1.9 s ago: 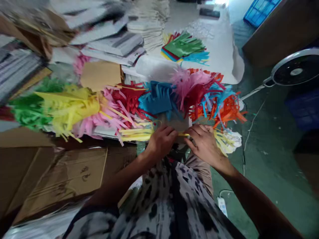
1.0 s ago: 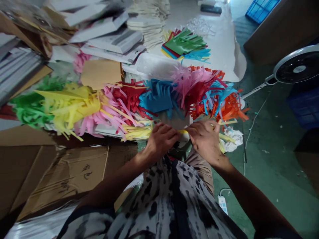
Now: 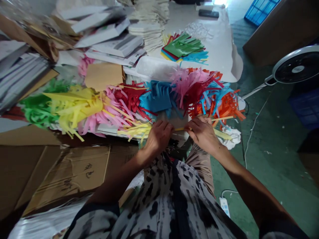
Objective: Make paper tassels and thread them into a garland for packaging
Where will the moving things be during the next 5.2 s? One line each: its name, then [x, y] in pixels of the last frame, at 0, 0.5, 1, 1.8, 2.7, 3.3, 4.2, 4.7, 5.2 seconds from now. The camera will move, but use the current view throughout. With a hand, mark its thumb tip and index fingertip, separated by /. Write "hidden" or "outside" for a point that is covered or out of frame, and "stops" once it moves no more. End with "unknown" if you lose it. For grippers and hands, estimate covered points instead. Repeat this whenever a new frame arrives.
yellow fringed paper tassel: [179, 129] [176, 129] [174, 134] [167, 144] [155, 143] [119, 128] [131, 134] [147, 123] [156, 128]
left hand: [174, 129]/[172, 131] [166, 127]/[163, 130] [170, 140]/[174, 138] [163, 150]/[167, 148] [166, 132]/[162, 128] [108, 102]/[112, 104] [138, 114]/[142, 115] [152, 125]/[156, 124] [164, 127]/[165, 128]
right hand: [186, 128]/[186, 130] [186, 125]/[189, 127] [181, 133]/[179, 134] [170, 147]/[171, 150] [162, 122]/[161, 125] [161, 123]/[151, 117] [145, 85]/[146, 90] [155, 118]/[150, 118] [165, 124]/[162, 125]

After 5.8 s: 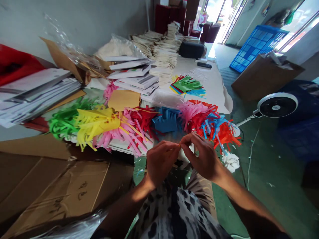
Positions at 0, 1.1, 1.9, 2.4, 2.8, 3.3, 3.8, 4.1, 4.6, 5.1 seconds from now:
yellow fringed paper tassel: [178, 147] [177, 156] [181, 156] [182, 152] [189, 130] [196, 109] stops
yellow fringed paper tassel: [100, 120] [100, 120] [100, 120] [100, 120] [100, 120] [101, 116] [82, 76] [138, 113] [184, 128] [190, 140]
left hand: [180, 149]/[181, 149] [182, 148]/[180, 148] [187, 155]/[185, 153] [180, 154]/[179, 161] [116, 131]/[120, 132] [88, 110]/[92, 114] [51, 46]/[59, 63] [136, 97]/[133, 108] [180, 115]/[187, 115] [196, 137]/[190, 140]
right hand: [183, 144]/[182, 147] [183, 147]/[183, 144] [186, 150]/[186, 153] [185, 150]/[182, 145] unknown

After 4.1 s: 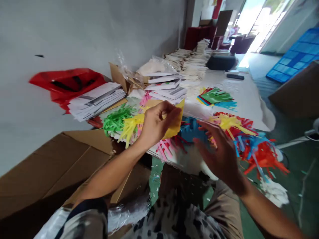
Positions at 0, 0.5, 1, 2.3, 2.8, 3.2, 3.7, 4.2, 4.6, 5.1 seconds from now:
yellow fringed paper tassel: [174, 121] [217, 141] [223, 155] [219, 163] [203, 154] [209, 163] [205, 161] [203, 164] stops
left hand: [182, 109]/[176, 117] [221, 128]/[225, 129] [234, 153]/[225, 155] [206, 152]/[216, 149] [175, 133]/[177, 130] [210, 186]/[216, 161] [196, 172]/[205, 165] [198, 175]/[205, 171] [199, 165]/[196, 169] [196, 160]/[192, 162]
right hand: [195, 140]/[197, 123] [228, 147]/[230, 146] [234, 159]/[239, 153] [237, 161]/[233, 153] [236, 156]/[229, 154] [221, 163]/[213, 160] [252, 161]/[244, 150] [214, 186]/[205, 171] [219, 173]/[215, 174] [216, 166]/[217, 166]

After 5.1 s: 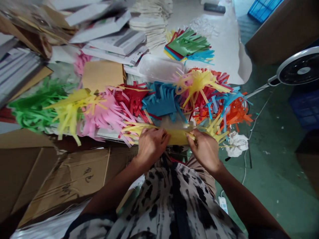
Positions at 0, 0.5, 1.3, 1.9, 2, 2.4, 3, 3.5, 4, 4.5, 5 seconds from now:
yellow fringed paper tassel: [177, 136] [178, 136] [178, 135] [181, 136] [183, 137] [178, 137] [177, 136] [174, 137] [184, 138] [182, 137] [179, 137]
left hand: [168, 134]/[164, 138] [169, 132]/[165, 130] [177, 154]/[182, 145] [183, 148]/[185, 143] [182, 145]/[185, 141] [166, 140]/[166, 142] [165, 134]/[162, 136] [153, 143]/[163, 142] [179, 142]/[180, 141] [179, 139]/[179, 138] [171, 138]/[171, 138]
right hand: [188, 135]/[190, 134] [189, 134]/[191, 135] [193, 149]/[186, 141] [192, 144]/[188, 141] [190, 144]/[187, 140] [192, 139]/[191, 140] [190, 135]/[193, 133] [196, 145]/[185, 142] [192, 143]/[187, 141] [186, 138]/[185, 139] [192, 141]/[190, 141]

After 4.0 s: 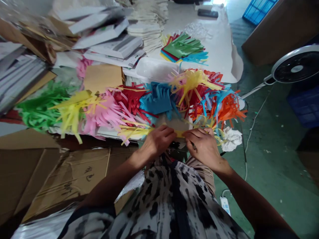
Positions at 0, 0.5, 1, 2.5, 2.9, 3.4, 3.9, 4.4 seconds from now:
yellow fringed paper tassel: [179, 134] [178, 133] [175, 133] [180, 132] [177, 131] [175, 130] [180, 131] [172, 141]
left hand: [175, 138]/[176, 137] [175, 136]/[175, 135] [168, 135]/[167, 135] [170, 135]/[173, 135] [174, 131]/[173, 132] [168, 126]/[162, 128] [166, 134]/[173, 133] [165, 150]/[170, 146]
right hand: [187, 138]/[182, 137] [181, 134]/[180, 135] [188, 137]/[185, 137] [193, 138]/[187, 136] [183, 132]/[181, 134] [184, 128]/[185, 131] [190, 130]/[187, 129] [172, 148]/[173, 144]

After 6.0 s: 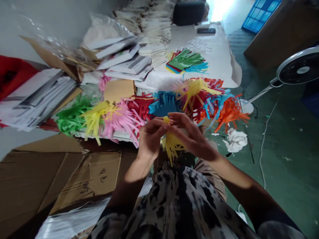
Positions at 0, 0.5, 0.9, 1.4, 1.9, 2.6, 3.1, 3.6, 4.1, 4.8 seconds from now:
yellow fringed paper tassel: [170, 139] [164, 133] [165, 133] [160, 135] [158, 136] [150, 138] [155, 140] [169, 147] [179, 146] [174, 149]
left hand: [170, 124]/[166, 126] [167, 119]/[163, 123] [167, 123]/[165, 127] [161, 125]/[160, 130] [156, 121]/[157, 132] [149, 126]/[150, 133] [159, 135]/[158, 137] [174, 136]/[172, 136] [182, 143]/[182, 143] [182, 146]/[183, 147]
right hand: [170, 129]/[166, 121] [177, 120]/[174, 115] [160, 119]/[166, 120] unknown

